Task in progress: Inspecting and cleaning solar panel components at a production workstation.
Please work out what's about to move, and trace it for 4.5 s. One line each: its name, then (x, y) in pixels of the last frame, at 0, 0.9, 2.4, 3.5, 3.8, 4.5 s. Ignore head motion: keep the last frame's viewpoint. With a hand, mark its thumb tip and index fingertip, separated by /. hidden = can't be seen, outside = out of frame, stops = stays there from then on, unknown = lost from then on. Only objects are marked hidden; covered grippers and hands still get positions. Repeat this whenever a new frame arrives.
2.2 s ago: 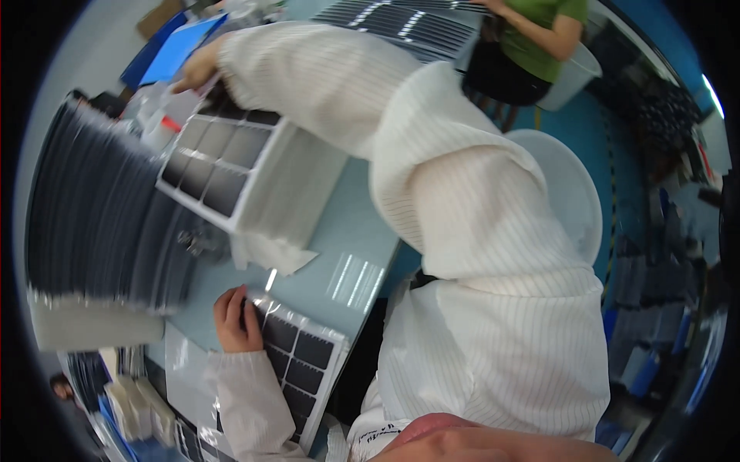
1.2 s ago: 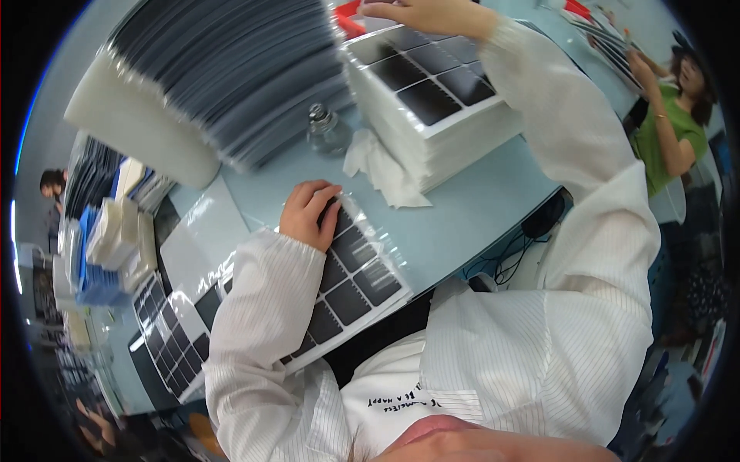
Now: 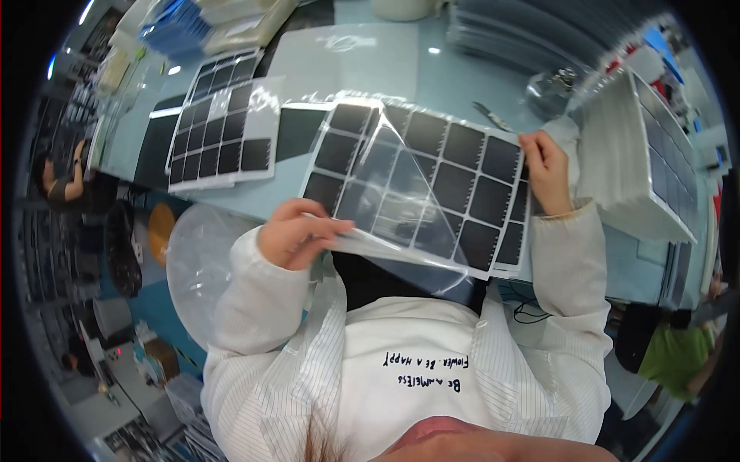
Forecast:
white sheet of fifteen dark panels: (410, 185) (423, 200) (412, 226) (390, 226) (388, 225) (431, 191)
clear protective film: (399, 208) (215, 275) (213, 256) stops
left hand: (328, 236)/(329, 231) (159, 270)/(158, 269) (288, 202)/(278, 216) (269, 201)/(262, 215) (269, 200)/(262, 215) (303, 161)/(302, 178)
right hand: (520, 139)/(522, 153) (539, 136)/(534, 147) (543, 224)/(544, 240) (534, 226)/(541, 242) (531, 227)/(538, 243) (558, 181)/(562, 204)

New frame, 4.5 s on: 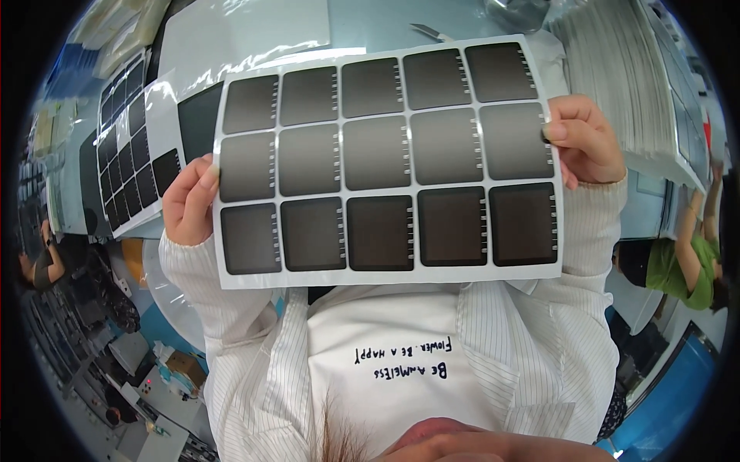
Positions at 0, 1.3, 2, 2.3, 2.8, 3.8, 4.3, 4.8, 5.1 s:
white sheet of fifteen dark panels: (377, 152) (357, 167) (354, 171) (358, 169) (363, 169) (357, 165) (352, 165) (335, 173) (333, 172)
white wiping cloth: (550, 58) (550, 58) (542, 55) (555, 73) (558, 76) outside (555, 49) (519, 134) (524, 119)
left hand: (209, 172)/(217, 191) (212, 200)/(211, 211) (220, 199)/(218, 210) (223, 199)/(220, 210) (227, 195)/(223, 208) (221, 192)/(218, 207) (219, 189)/(216, 205) (209, 190)/(209, 204) (207, 190)/(207, 205)
right hand: (550, 126)/(556, 156) (510, 161)/(516, 177) (557, 63)/(558, 55) (571, 49)/(570, 40) (559, 41)/(569, 55) (572, 15)/(570, 2) (579, 18)/(573, 1) (520, 159)/(508, 137) (526, 149)/(515, 123)

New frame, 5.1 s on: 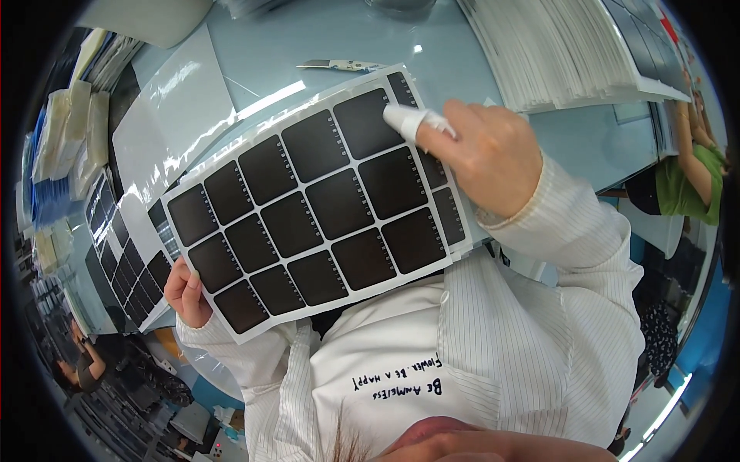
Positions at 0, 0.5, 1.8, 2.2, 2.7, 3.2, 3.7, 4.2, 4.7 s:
white sheet of fifteen dark panels: (293, 224) (298, 225) (300, 225) (297, 224) (302, 217) (328, 214) (309, 240) (300, 285) (268, 231)
white wiping cloth: (413, 121) (397, 145) (399, 137) (455, 63) (447, 48) (454, 54) stops
left hand: (194, 277)/(199, 288) (195, 279)/(199, 292) (197, 277)/(201, 288) (196, 276)/(201, 287) (203, 271)/(205, 284) (227, 272)/(219, 279) (209, 286)/(209, 292) (206, 319)/(209, 323) (185, 305)/(185, 312)
right hand: (447, 141)/(422, 122) (434, 151)/(394, 133) (434, 144)/(400, 122) (461, 101)/(445, 83) (469, 50)/(474, 28) (480, 165)/(480, 176) (485, 192)/(498, 209) (499, 241)/(509, 251) (494, 172)/(500, 177)

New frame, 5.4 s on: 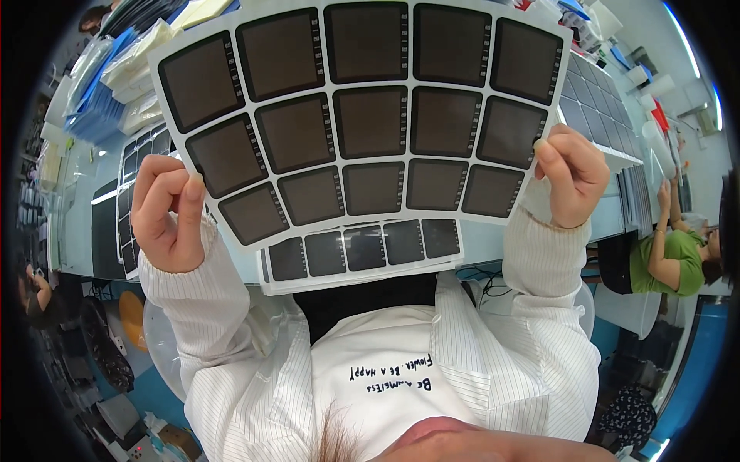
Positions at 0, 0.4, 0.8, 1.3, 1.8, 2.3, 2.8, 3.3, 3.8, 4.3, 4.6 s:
white sheet of fifteen dark panels: (371, 121) (416, 109) (415, 92) (367, 102) (542, 82) (577, 92) (563, 91) (575, 93) stops
left hand: (197, 179)/(196, 187) (202, 160)/(196, 169) (192, 152)/(187, 157) (169, 161)/(172, 167) (443, 33)/(421, 47) (542, 66)/(526, 76) (444, 108)/(431, 112) (422, 159)/(426, 138) (425, 165)/(427, 135) (425, 168)/(427, 139) (422, 169)/(433, 132)
right hand: (543, 146)/(540, 153) (590, 153)/(582, 159) (598, 153)/(589, 157) (572, 147)/(569, 149) (650, 125)/(642, 127) (642, 103)/(634, 104) (636, 104)/(628, 103) (634, 110)/(630, 114) (631, 152)/(638, 142) (447, 148)/(448, 137) (447, 151)/(449, 142)

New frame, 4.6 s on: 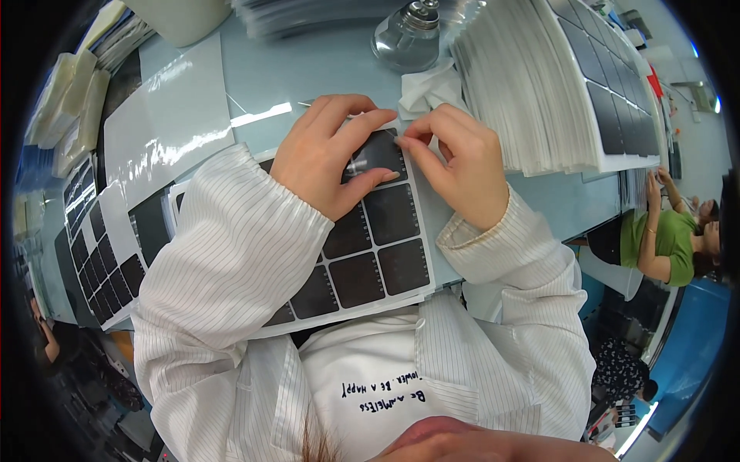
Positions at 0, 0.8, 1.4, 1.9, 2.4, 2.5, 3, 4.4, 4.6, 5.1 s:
white sheet of fifteen dark panels: (321, 229) (312, 229) (313, 225) (318, 220) (301, 235) (294, 237) (296, 251) (293, 279) (294, 281) (299, 256)
clear protective film: (321, 229) (349, 219) (191, 378) (160, 373) stops
left hand: (380, 172)/(391, 122) (344, 203)/(363, 190) (133, 415)/(135, 411) (124, 374)/(115, 369) (184, 274)/(181, 278) (182, 273)/(180, 278) (183, 298)/(177, 309) (167, 323)/(171, 334) (165, 326)/(170, 336) (160, 294)/(168, 310)
right hand: (413, 143)/(417, 132) (402, 130)/(400, 144) (419, 127)/(416, 140) (422, 126)/(418, 134) (426, 211)/(428, 216) (419, 213)/(420, 218) (423, 221)/(432, 232) (448, 259)/(453, 268) (448, 259)/(453, 269) (458, 206)/(462, 224)

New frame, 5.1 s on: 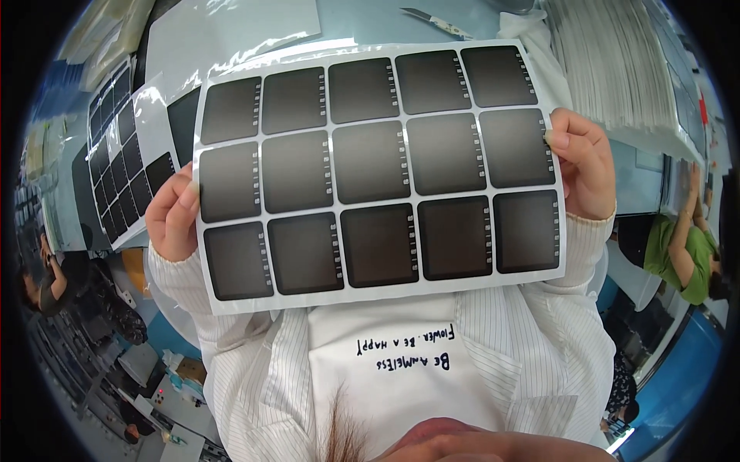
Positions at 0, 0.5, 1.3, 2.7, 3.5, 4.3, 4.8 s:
white sheet of fifteen dark panels: (370, 162) (368, 145) (345, 139) (349, 134) (342, 130) (320, 133) (321, 130)
white wiping cloth: (535, 46) (535, 46) (528, 49) (564, 22) hidden (496, 118) (486, 127)
left hand: (190, 191)/(197, 212) (200, 173)/(204, 193) (207, 173)/(209, 192) (217, 169)/(216, 187) (209, 165)/(212, 180) (193, 164)/(199, 178) (195, 162)/(199, 177)
right hand: (554, 135)/(554, 155) (543, 120)/(544, 140) (541, 38)/(540, 25) (634, 18)/outside outside (490, 147)/(468, 105) (495, 147)/(469, 105)

